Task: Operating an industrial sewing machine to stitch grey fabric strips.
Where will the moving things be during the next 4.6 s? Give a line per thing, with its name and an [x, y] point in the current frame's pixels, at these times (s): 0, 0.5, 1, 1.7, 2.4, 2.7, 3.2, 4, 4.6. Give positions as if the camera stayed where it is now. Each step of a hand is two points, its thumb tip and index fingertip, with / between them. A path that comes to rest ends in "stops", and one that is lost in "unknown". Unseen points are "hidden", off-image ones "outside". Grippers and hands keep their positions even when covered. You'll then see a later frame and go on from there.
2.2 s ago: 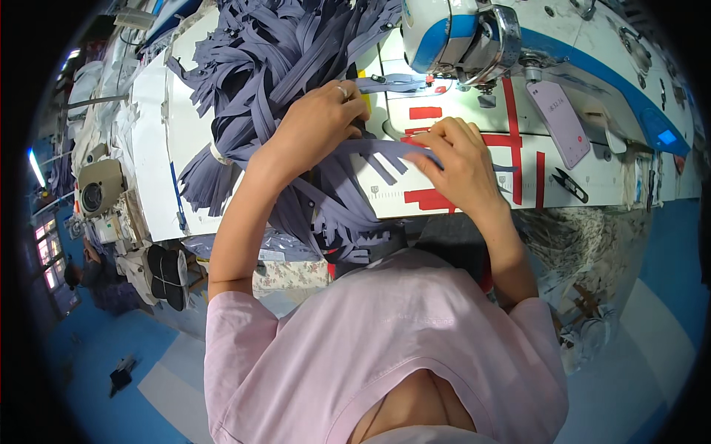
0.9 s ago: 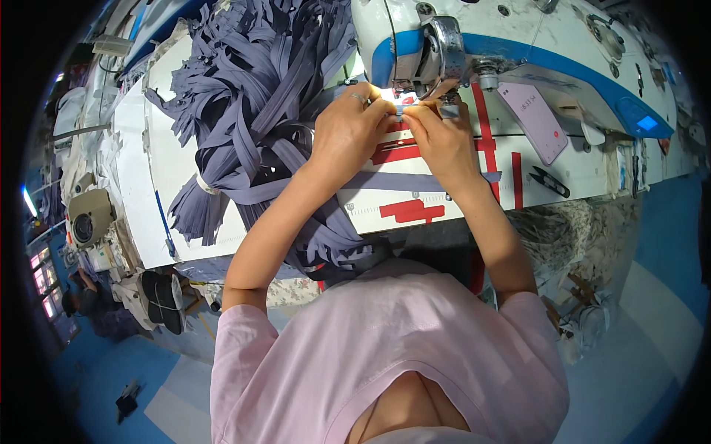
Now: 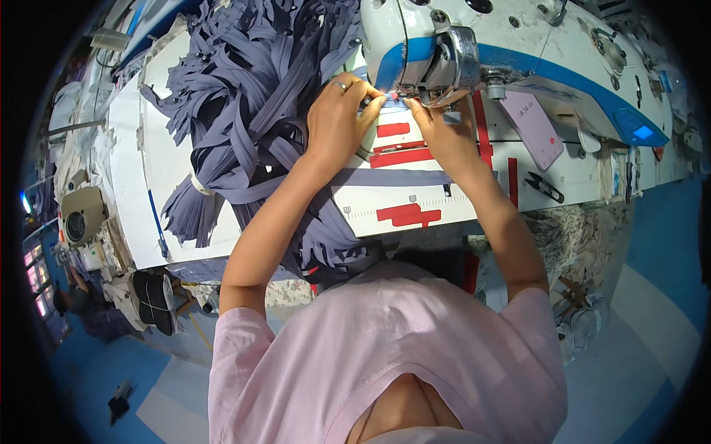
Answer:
grey zipper strip: [394, 104] [391, 104] [389, 105] [390, 104] [389, 104] [382, 105] [345, 80] stops
grey zipper strip: [387, 178] [387, 178] [387, 178] [387, 178] [387, 178] [387, 178] [432, 164] [391, 122] [388, 124]
left hand: [380, 102]/[374, 98] [375, 98]/[367, 95] [371, 96]/[361, 92] [368, 97]/[358, 91] [368, 99]/[357, 90] [371, 94]/[361, 86] [404, 148]/[404, 132] [365, 124]/[350, 122] [358, 124]/[343, 118]
right hand: [412, 107]/[423, 98] [414, 111]/[417, 100] [438, 111]/[414, 99] [395, 106]/[415, 85] [401, 103]/[410, 92] [425, 109]/[433, 91] [458, 160]/[462, 148] [412, 134]/[412, 116] [411, 133]/[409, 122]

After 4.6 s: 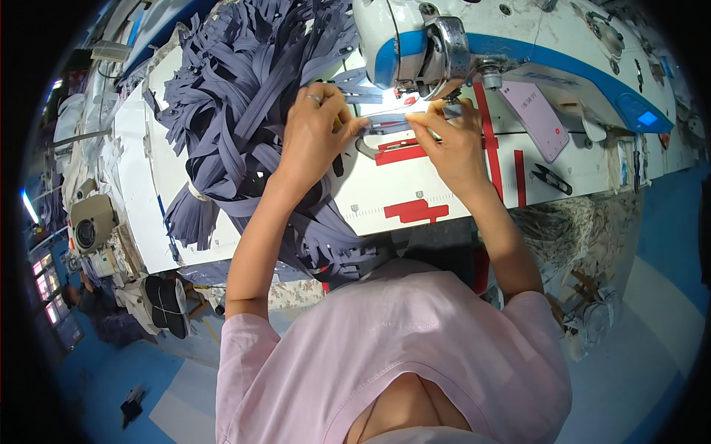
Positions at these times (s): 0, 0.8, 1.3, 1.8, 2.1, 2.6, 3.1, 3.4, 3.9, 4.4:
grey zipper strip: [388, 120] [405, 115] [397, 102] [394, 102] [395, 104] [391, 104] [392, 104] [392, 104] [395, 105] [384, 89]
left hand: [362, 122]/[347, 118] [393, 121]/[390, 113] [383, 107]/[379, 99] [381, 99]/[374, 90] [377, 98]/[373, 86] [372, 98]/[373, 84] [373, 97]/[375, 83] [375, 97]/[376, 83] [375, 101]/[373, 90] [376, 95]/[367, 83]
right hand: [415, 130]/[413, 119] [418, 124]/[420, 115] [410, 107]/[420, 98] [410, 102]/[421, 81] [410, 98]/[423, 77] [404, 96]/[411, 77] [404, 98]/[410, 78] [406, 93]/[408, 77] [406, 101]/[414, 78] [416, 95]/[427, 87]

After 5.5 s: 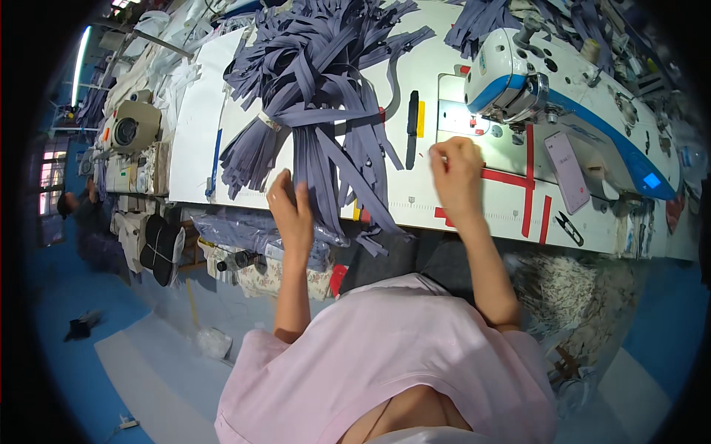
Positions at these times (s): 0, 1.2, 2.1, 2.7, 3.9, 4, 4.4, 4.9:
tied bundle of grey zippers: [309, 72] [309, 72] [309, 72] [309, 72] [307, 58] [325, 55] [300, 63] [304, 69]
bunch of grey zipper ends: [350, 172] [360, 174] [397, 172] [397, 143] [402, 160] [410, 158] [414, 156] [444, 179]
left hand: [304, 182]/[285, 171] [329, 164]/[319, 153] [397, 189]/[375, 160] [343, 171]/[351, 145] [348, 26]/[343, 23] [375, 35]/[377, 23] [373, 69]/[378, 53] [436, 159]/[442, 148]
right hand: [435, 152]/[439, 148] [365, 129]/[394, 112] [435, 143]/[418, 117] [394, 165]/[413, 126] [441, 171]/[422, 147] [447, 173]/[427, 149] [458, 178]/[437, 152] [479, 202]/[482, 183]

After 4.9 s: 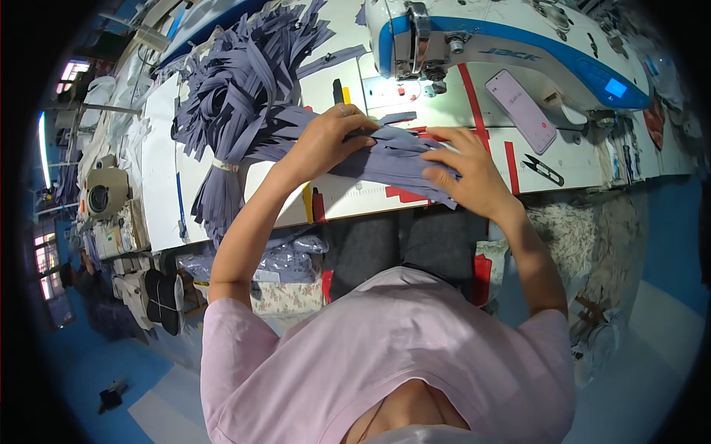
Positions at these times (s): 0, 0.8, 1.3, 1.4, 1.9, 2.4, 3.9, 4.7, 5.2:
grey zipper strip: hidden [386, 109] [388, 106] [387, 105] [401, 103] [404, 102] [399, 107] stops
left hand: [373, 141]/[376, 127] [371, 108]/[362, 103] [369, 103]/[358, 101] [371, 96]/[364, 91] [392, 107]/[387, 100] [396, 106]/[390, 100] [386, 99]/[376, 91] stops
right hand: [428, 170]/[426, 150] [413, 106]/[417, 97] [413, 109]/[415, 100] [414, 109]/[416, 101] [419, 111]/[423, 105] [418, 110]/[421, 100] [430, 108]/[413, 92] [421, 108]/[423, 99] [420, 103]/[420, 95]

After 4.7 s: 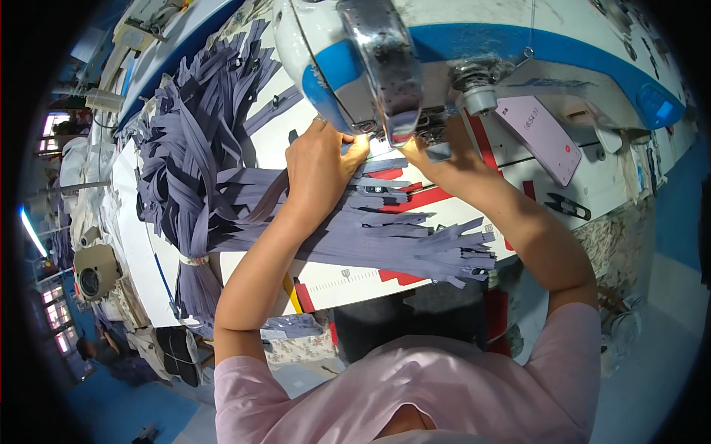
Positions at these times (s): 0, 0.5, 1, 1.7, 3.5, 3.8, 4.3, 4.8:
grey zipper strip: hidden hidden hidden hidden [373, 156] [371, 156] [384, 155] [381, 142]
left hand: [356, 144]/[346, 130] [355, 144]/[345, 132] [358, 142]/[347, 132] [361, 146]/[347, 137] [366, 167]/[358, 148] [360, 174]/[353, 161] [370, 166]/[367, 160] [364, 147]/[354, 145]
right hand: [406, 145]/[408, 132] [405, 141]/[403, 128] [405, 142]/[398, 113] [406, 146]/[402, 114] [399, 156]/[419, 151] [401, 158]/[418, 150] [401, 162]/[403, 149] [404, 150]/[401, 135]

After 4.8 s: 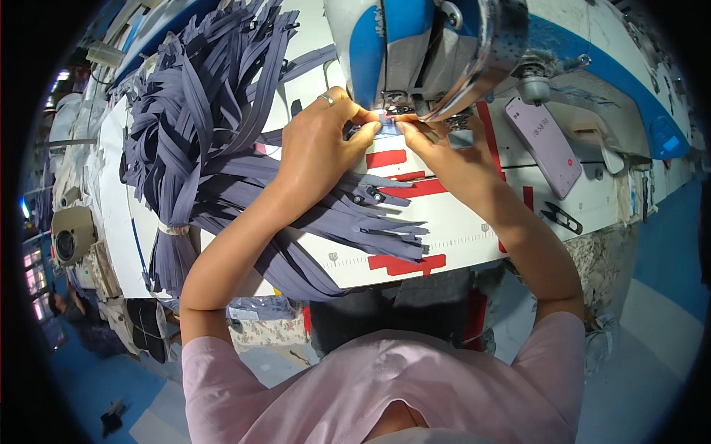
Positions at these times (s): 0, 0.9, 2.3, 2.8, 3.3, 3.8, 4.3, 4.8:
grey zipper strip: [388, 125] [385, 129] [386, 128] [308, 48] hidden hidden hidden hidden
grey zipper strip: hidden hidden hidden [343, 172] [383, 157] [387, 148] [387, 156] [390, 139]
left hand: [370, 128]/[360, 125] [365, 123]/[357, 109] [363, 123]/[358, 105] [319, 90]/[319, 76] [373, 169]/[377, 151] [371, 154]/[368, 144] [366, 166]/[363, 157] [374, 146]/[369, 141]
right hand: [409, 138]/[410, 122] [417, 135]/[411, 111] [419, 130]/[409, 107] [404, 141]/[413, 133] [402, 159]/[409, 142] [411, 150]/[410, 138] [415, 155]/[411, 140] [415, 143]/[415, 133]

